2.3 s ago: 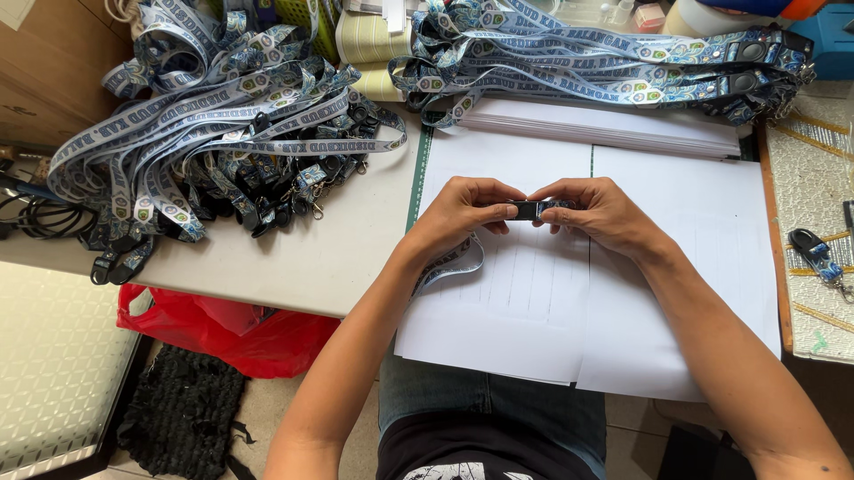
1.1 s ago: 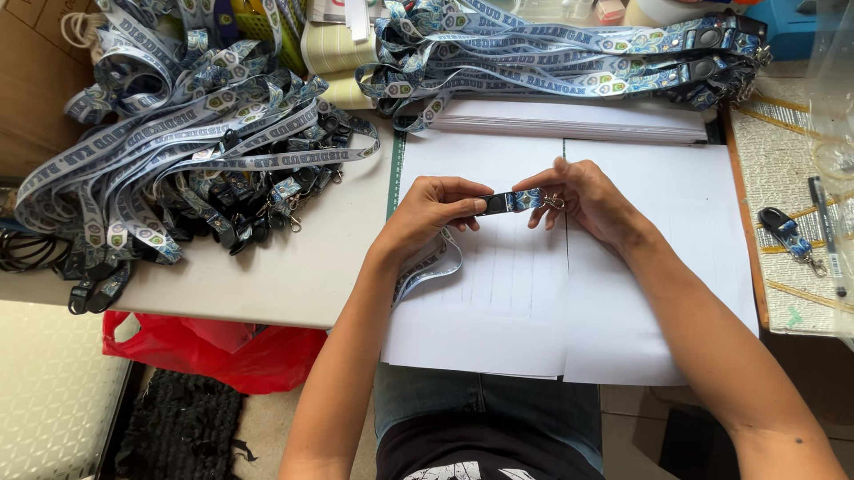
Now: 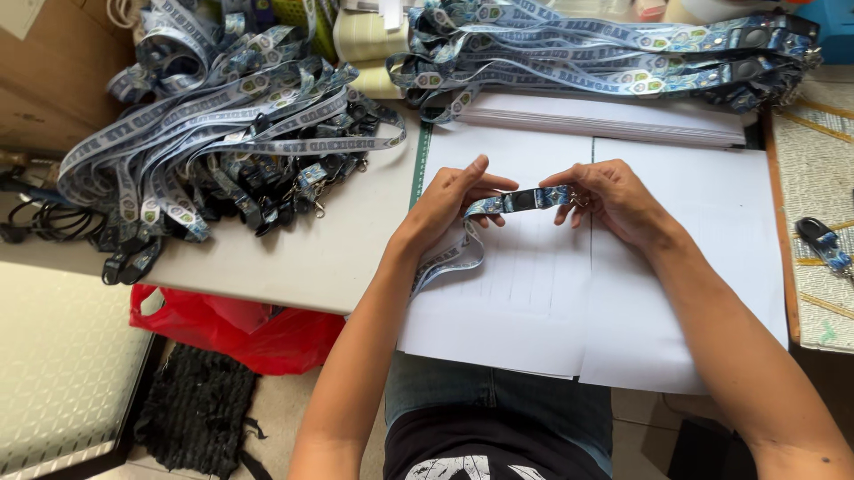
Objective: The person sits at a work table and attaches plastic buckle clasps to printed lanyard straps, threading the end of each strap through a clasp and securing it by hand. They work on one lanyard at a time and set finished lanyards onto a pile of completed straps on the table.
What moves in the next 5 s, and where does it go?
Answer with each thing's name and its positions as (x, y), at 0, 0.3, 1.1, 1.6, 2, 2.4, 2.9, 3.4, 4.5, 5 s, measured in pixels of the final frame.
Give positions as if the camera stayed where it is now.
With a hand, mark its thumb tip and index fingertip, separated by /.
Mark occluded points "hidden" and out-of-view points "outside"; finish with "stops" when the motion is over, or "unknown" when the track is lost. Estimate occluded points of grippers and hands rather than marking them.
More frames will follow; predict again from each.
blue printed lanyard with buckle clasp: (464, 247) (463, 244) (464, 247) (456, 246) (458, 254) (497, 210) (584, 119) (601, 67) hidden hidden
left hand: (485, 158)/(514, 188) (473, 154)/(510, 190) (505, 196)/(516, 188) (507, 207)/(516, 198) (513, 211)/(517, 210) (504, 209)/(498, 221) (362, 150)/(367, 147) (403, 77)/(410, 55) (367, 223)/(366, 242) (353, 218)/(354, 232)
right hand: (577, 168)/(546, 187) (580, 161)/(544, 190) (561, 183)/(539, 191) (535, 211)/(524, 209) (538, 214)/(528, 215) (538, 201)/(537, 218) (785, 157)/(769, 159) (799, 80)/(802, 70) (301, 194)/(264, 201) outside

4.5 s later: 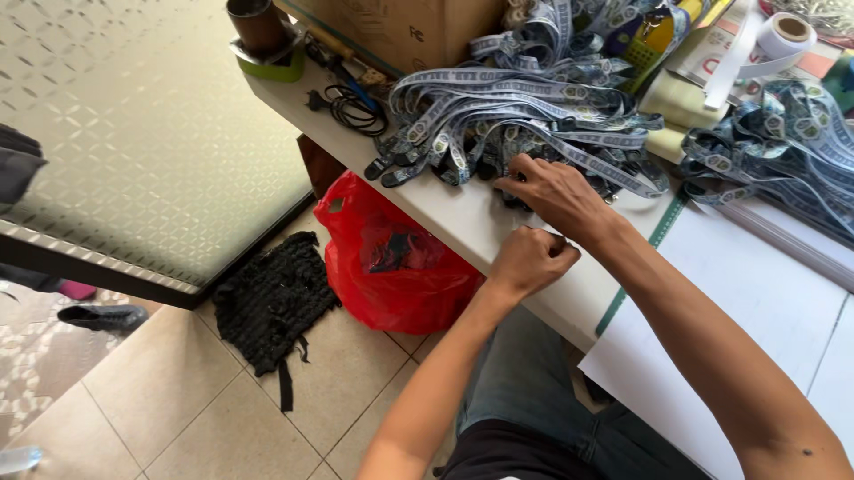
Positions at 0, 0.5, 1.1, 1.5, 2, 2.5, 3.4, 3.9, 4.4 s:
blue printed lanyard strap: hidden (585, 78) outside (557, 382) (502, 369) (507, 364) (672, 354) (674, 361) (687, 375)
black buckle clasp with metal hook: hidden hidden hidden hidden hidden (578, 194) (730, 367) (750, 387) (754, 404)
left hand: (571, 246)/(555, 260) (568, 235)/(553, 247) (554, 213)/(567, 208) (563, 302)/(580, 292) (513, 325)/(526, 319) (524, 311)/(536, 303) (669, 350)/(678, 350) (680, 361)/(673, 364) (693, 378)/(677, 384)
right hand: (528, 191)/(497, 180) (717, 33)/(700, 32) outside (594, 288)/(584, 280) (612, 192)/(616, 156) (604, 202)/(601, 191) (741, 371)/(706, 347) (816, 372)/(717, 359) (810, 387)/(723, 376)

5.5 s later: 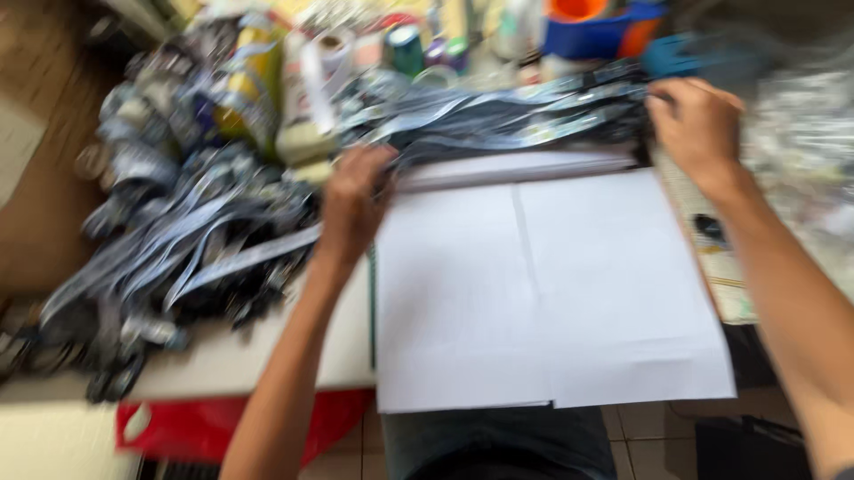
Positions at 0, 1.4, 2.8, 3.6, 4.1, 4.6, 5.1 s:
blue printed lanyard strap: hidden hidden (317, 252) (320, 249) (320, 255) (324, 256) (373, 253)
black buckle clasp with metal hook: hidden (385, 201) (475, 244) (478, 255) (485, 247) (483, 251) (540, 243)
left hand: (390, 183)/(384, 156) (322, 303)/(327, 325) (428, 246)/(422, 240) (442, 253)/(442, 244) (440, 251)/(437, 242) (436, 252)/(433, 245) (367, 249)/(386, 248)
right hand: (655, 103)/(657, 96) (392, 191)/(380, 194) (485, 253)/(467, 240) (485, 259)/(468, 248) (505, 211)/(469, 233) (494, 222)/(468, 236) (543, 241)/(540, 244)

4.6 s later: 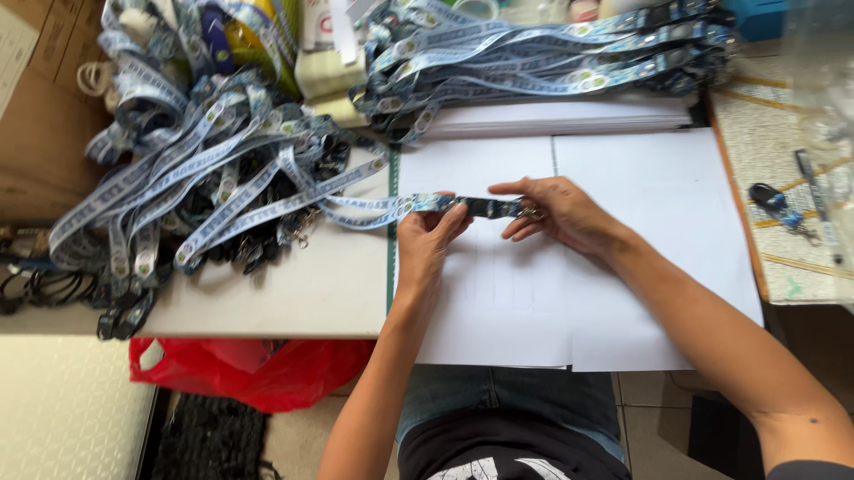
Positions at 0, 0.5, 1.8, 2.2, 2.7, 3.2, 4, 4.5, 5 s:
blue printed lanyard strap: (340, 203) (392, 203) hidden hidden hidden hidden hidden hidden hidden
black buckle clasp with metal hook: (510, 209) (572, 205) hidden hidden hidden hidden hidden hidden hidden
blue printed lanyard strap: hidden hidden (305, 197) (305, 197) (330, 193) (346, 215) (305, 438) (365, 375) (417, 348)
black buckle clasp with metal hook: hidden hidden hidden hidden hidden hidden (291, 219) (340, 172) (494, 275)
left hand: (460, 207)/(456, 199) (386, 199)/(406, 199) (349, 269)/(350, 270) (231, 269)/(205, 262) (220, 199)/(233, 195) (329, 304)/(341, 290) (243, 381)/(282, 375) (328, 322)/(360, 320) (416, 307)/(436, 292)
right hand: (526, 178)/(494, 192) (575, 203)/(570, 206) unknown

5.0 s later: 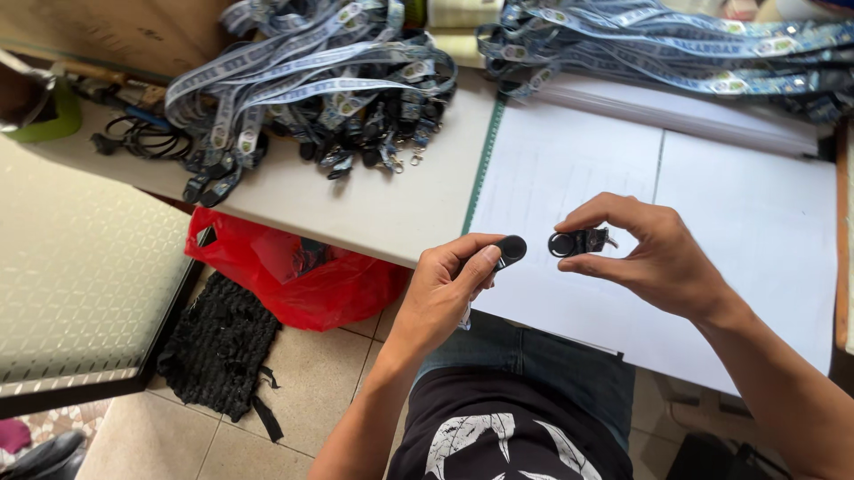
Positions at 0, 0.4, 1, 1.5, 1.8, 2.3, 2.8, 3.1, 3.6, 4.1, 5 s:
blue printed lanyard strap: (474, 293) (484, 287) (476, 292) (535, 321) (614, 218) (613, 149) (674, 9) (672, 18) hidden hidden hidden
black buckle clasp with metal hook: (579, 243) (569, 263) (569, 276) (610, 309) outside (839, 169) outside outside hidden hidden hidden
left hand: (496, 251)/(514, 244) (520, 272)/(532, 271) (512, 272)/(522, 276) (519, 324)/(517, 330) (453, 258)/(459, 267) (463, 132)/(457, 154) outside (508, 8)/outside (500, 132)/(501, 120) (433, 238)/(424, 220) (423, 247)/(425, 223)
right hand: (565, 274)/(560, 235) (553, 297)/(544, 261) (572, 322)/(549, 227) (605, 334)/(592, 296) (813, 203)/(806, 171) (803, 180)/(811, 154) (853, 44)/outside outside (781, 71)/(796, 40) (633, 140)/(624, 123) (538, 149)/(534, 153)

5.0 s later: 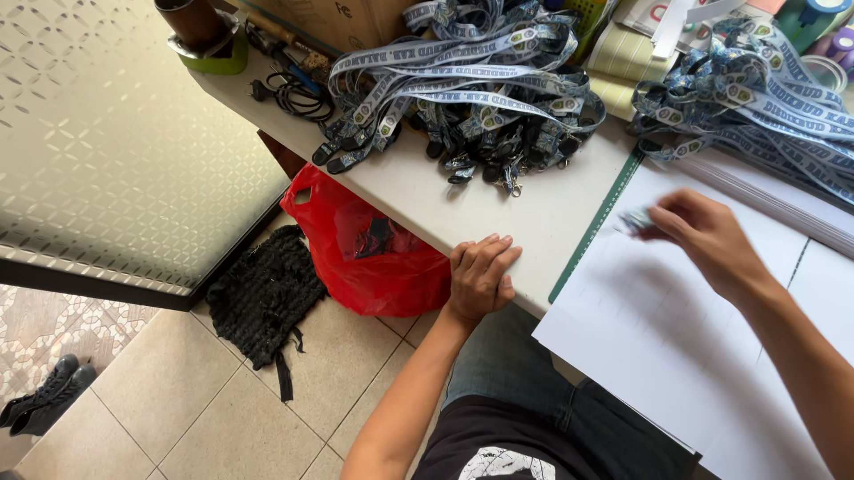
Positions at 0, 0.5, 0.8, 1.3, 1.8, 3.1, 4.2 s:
blue printed lanyard strap: (460, 99) (457, 97) (482, 112) (538, 166) (538, 173) stops
black buckle clasp with metal hook: (638, 221) (693, 263) (707, 268) (730, 254) (701, 246) (705, 261) (719, 256)
left hand: (508, 272)/(516, 250) (382, 147)/(356, 132) (401, 89)/(417, 105) (637, 187)/(659, 181) (649, 197)/(657, 190) (672, 236)/(683, 228) (649, 193)/(677, 209)
right hand: (655, 214)/(647, 217) (697, 262)/(695, 238) (705, 260)/(694, 255) (748, 240)/(710, 223) (696, 261)/(699, 235) (686, 267)/(689, 242) (832, 236)/(718, 226)

